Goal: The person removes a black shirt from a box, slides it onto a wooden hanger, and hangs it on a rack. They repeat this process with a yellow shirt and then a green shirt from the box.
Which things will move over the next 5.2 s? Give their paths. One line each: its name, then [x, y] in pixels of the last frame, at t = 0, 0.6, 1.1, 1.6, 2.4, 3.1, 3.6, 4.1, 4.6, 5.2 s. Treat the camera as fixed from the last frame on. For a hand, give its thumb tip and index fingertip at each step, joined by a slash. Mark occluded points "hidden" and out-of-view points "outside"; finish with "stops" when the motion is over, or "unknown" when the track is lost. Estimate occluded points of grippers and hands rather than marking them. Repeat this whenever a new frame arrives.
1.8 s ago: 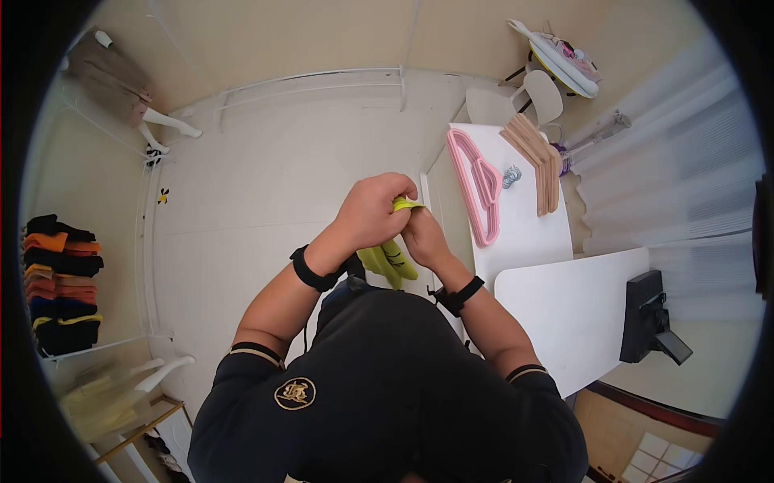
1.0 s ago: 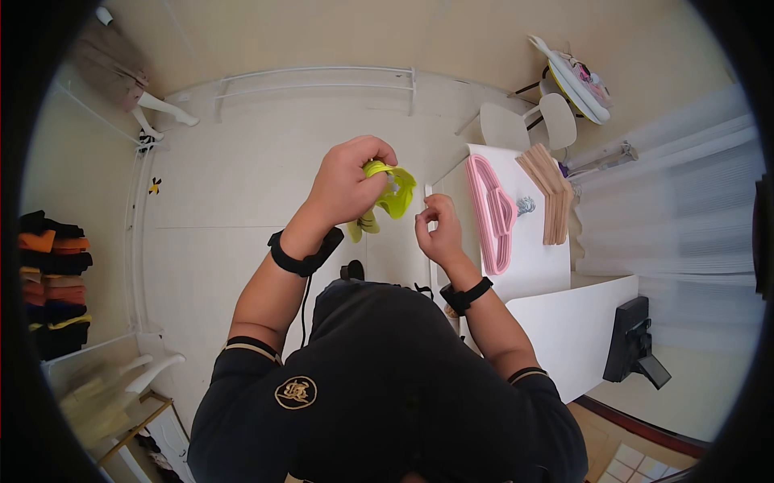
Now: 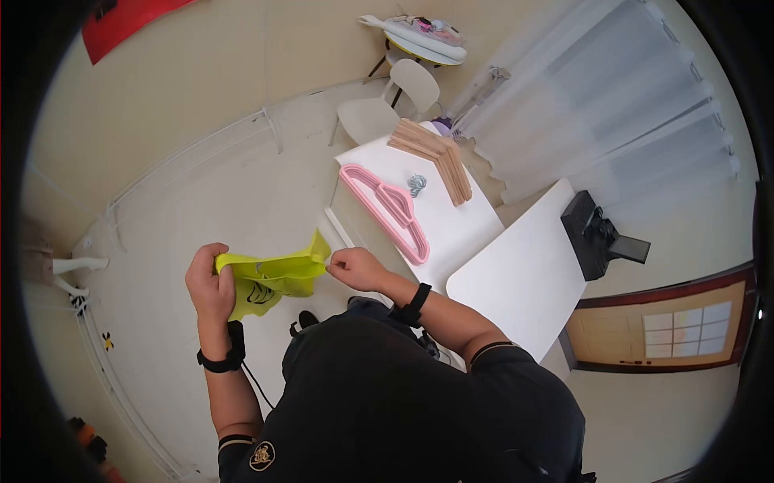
neon yellow T-shirt: [269, 278] [280, 244] [305, 237] [297, 242] [255, 270] [173, 338] [165, 324] [128, 290] [94, 345] [87, 370]
wooden hanger: [447, 147] [456, 147] [451, 147] [467, 117] [342, 127] [209, 253] [177, 252] [120, 271] [89, 296] [74, 316]
left hand: [220, 265]/[222, 252] [229, 235]/[228, 223] [237, 235]/[237, 224] [237, 235]/[235, 225] [206, 245]/[200, 236] [112, 325]/[107, 318] [112, 344]/[110, 336] [104, 300]/[103, 295] [99, 374]/[93, 367] [88, 397]/[87, 393]
right hand: [333, 263]/[342, 265] [464, 177]/[466, 179] [457, 177]/[460, 177] [467, 156]/[470, 154] [350, 118]/[334, 120] [196, 275]/[187, 264] [169, 272]/[162, 267] [117, 276]/[115, 275] [83, 306]/[81, 306] [69, 333]/[70, 332]

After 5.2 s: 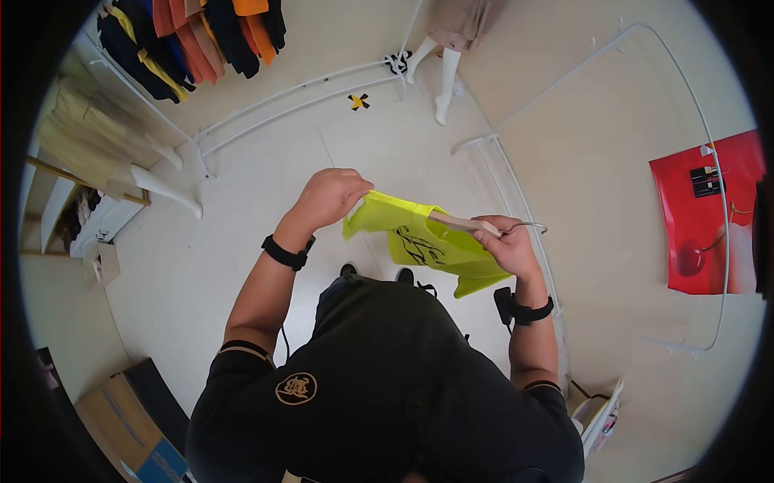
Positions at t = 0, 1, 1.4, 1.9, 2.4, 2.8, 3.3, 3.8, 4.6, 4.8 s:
neon yellow T-shirt: [417, 239] [418, 222] [407, 210] [381, 199] [368, 167] [380, 114] [360, 57] [319, 5] outside outside
wooden hanger: [481, 226] [445, 182] [412, 168] [378, 146] [391, 103] [412, 49] outside outside outside outside
left hand: [363, 193]/[367, 189] [386, 187]/[378, 178] [355, 181]/[349, 171] [325, 168]/[318, 160] [339, 135]/[330, 123] [341, 102]/[330, 100] [322, 35]/[311, 37] outside outside outside
right hand: [476, 235]/[472, 226] [506, 209]/[502, 201] [488, 215]/[481, 205] [480, 188]/[476, 177] [431, 130]/[434, 120] [432, 75]/[433, 67] [414, 10]/outside outside outside outside

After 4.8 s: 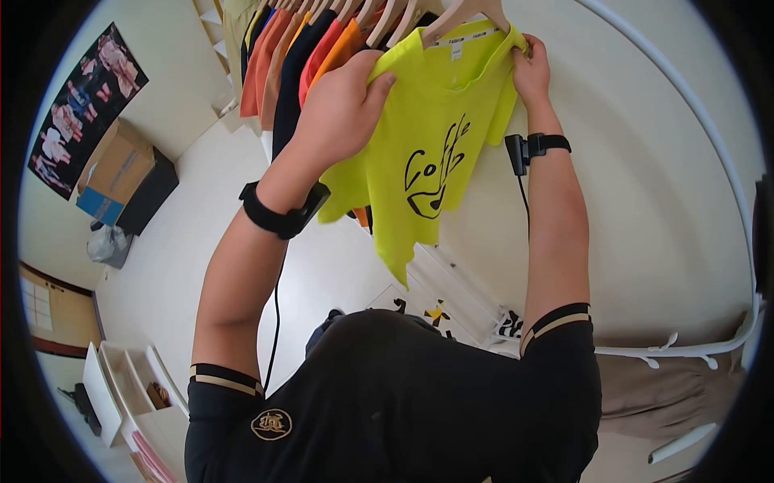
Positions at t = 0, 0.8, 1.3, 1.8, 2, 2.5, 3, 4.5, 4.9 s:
neon yellow T-shirt: [426, 151] [452, 140] [500, 216] stops
wooden hanger: [474, 10] [476, 25] [476, 25] [476, 25] [476, 25] hidden hidden hidden hidden
left hand: [390, 76]/[383, 66] [393, 239]/[390, 212] [269, 303]/[278, 278] [237, 325]/[236, 320] [246, 359]/[249, 363] [211, 317]/[215, 320] [210, 297]/[216, 302] [141, 221]/[144, 225] [121, 222]/[124, 223]
right hand: [514, 46]/[520, 36] [438, 189]/[450, 169] [421, 298]/[428, 288] [361, 286]/[365, 283] [337, 270]/[341, 270] [277, 204]/[279, 206] [259, 188]/[263, 191] [160, 153]/[163, 153] [122, 153]/[123, 153]

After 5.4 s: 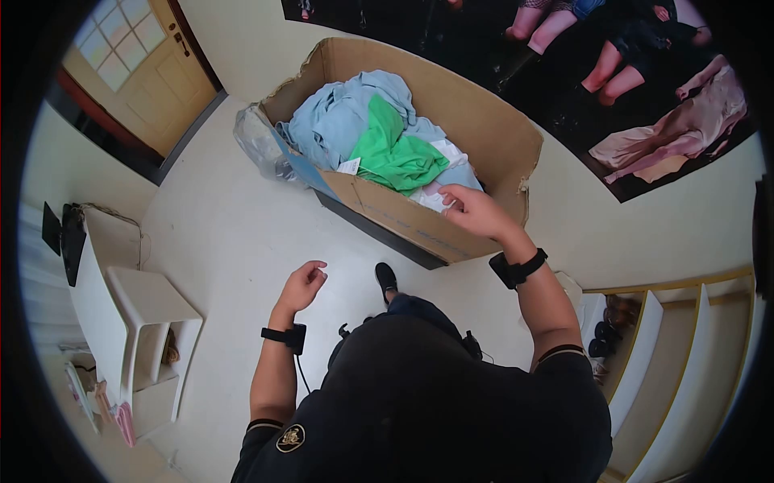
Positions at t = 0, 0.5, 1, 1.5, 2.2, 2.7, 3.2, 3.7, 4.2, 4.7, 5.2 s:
green T-shirt: [394, 152] [389, 142] [380, 102] [187, 190] [137, 362] [133, 362] [117, 354] [118, 394] [131, 424] [131, 443] [136, 457]
left hand: [323, 275]/[323, 267] [371, 168]/[369, 152] [354, 122]/[345, 116] [130, 217]/[121, 206] [123, 392]/[121, 390] [134, 403]/[136, 392] [126, 394]/[128, 387] [132, 414]/[135, 417] [156, 441]/[151, 443] [148, 463]/[145, 460] [156, 477]/[155, 474]
right hand: [445, 214]/[441, 193] [406, 167]/[405, 152] [384, 65]/[372, 58] [183, 142]/[174, 148] [132, 306]/[131, 306] [112, 322]/[112, 322] [109, 342]/[108, 347] [101, 376]/[107, 387] [112, 409]/[114, 413] [119, 421]/[120, 423] [126, 440]/[127, 438]

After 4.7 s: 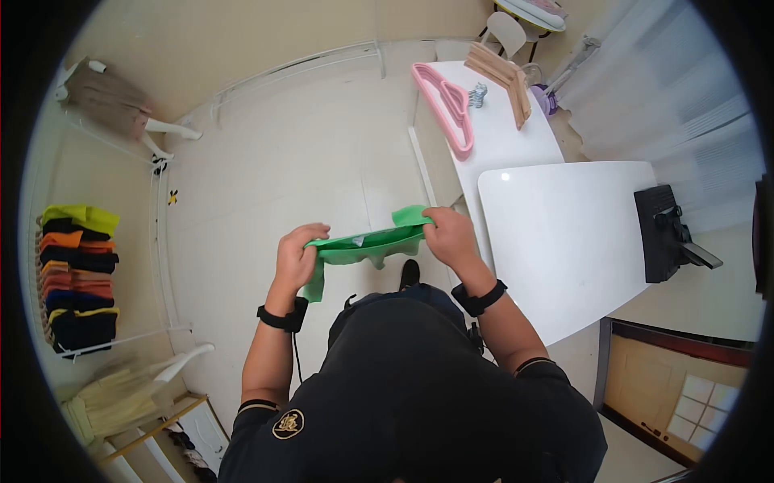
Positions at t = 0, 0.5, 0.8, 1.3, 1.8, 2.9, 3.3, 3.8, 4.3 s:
green T-shirt: [366, 245] [351, 164] [348, 131] [344, 98] [374, 70] [387, 83] [378, 71] [354, 76] [240, 130]
wooden hanger: [514, 75] [514, 75] [514, 75] [514, 75] [514, 75] [521, 51] [465, 68] [408, 15] [304, 86]
left hand: [309, 242]/[320, 237] [294, 168]/[302, 168] [303, 141]/[308, 144] [319, 97]/[317, 104] [345, 60]/[344, 68] [355, 69]/[355, 77] [353, 63]/[351, 71] [330, 66]/[329, 73] [205, 135]/[209, 128]
right hand: [432, 221]/[429, 210] [401, 146]/[406, 148] [385, 107]/[391, 112] [385, 94]/[387, 98] [485, 77]/[489, 80] [520, 77]/[526, 76] [459, 57]/[453, 59] outside/[375, 3] [281, 81]/[278, 96]

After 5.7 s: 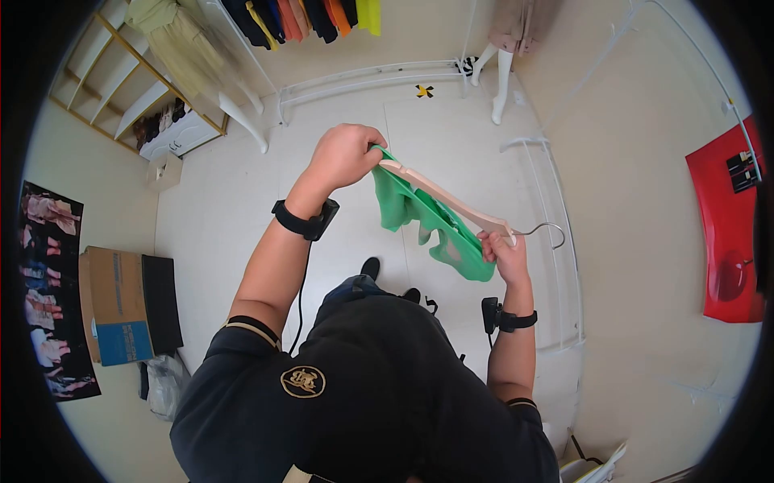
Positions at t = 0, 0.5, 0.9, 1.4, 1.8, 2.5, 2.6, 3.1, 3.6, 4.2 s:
green T-shirt: [433, 223] [424, 169] [432, 143] [432, 127] [453, 131] [446, 127] [447, 130] [438, 137] [435, 144] [431, 121]
wooden hanger: [501, 231] [466, 143] [489, 129] [490, 123] [491, 110] [471, 108] [470, 112] [457, 109] [450, 116] [427, 75]
left hand: [375, 151]/[381, 148] [433, 138]/[437, 122] [396, 119]/[400, 111] [393, 86]/[392, 88] [424, 106]/[427, 110] [417, 110]/[415, 104] [413, 110]/[411, 103] [401, 110]/[402, 105] [394, 111]/[395, 105] [383, 101]/[384, 95]
right hand: [490, 230]/[481, 237] [459, 151]/[467, 152] [479, 132]/[484, 135] [482, 130]/[485, 132] [483, 120]/[487, 121] [492, 118]/[490, 107] [514, 125]/[507, 109] [495, 145]/[493, 146] [496, 165]/[494, 162] [517, 155]/[516, 150]

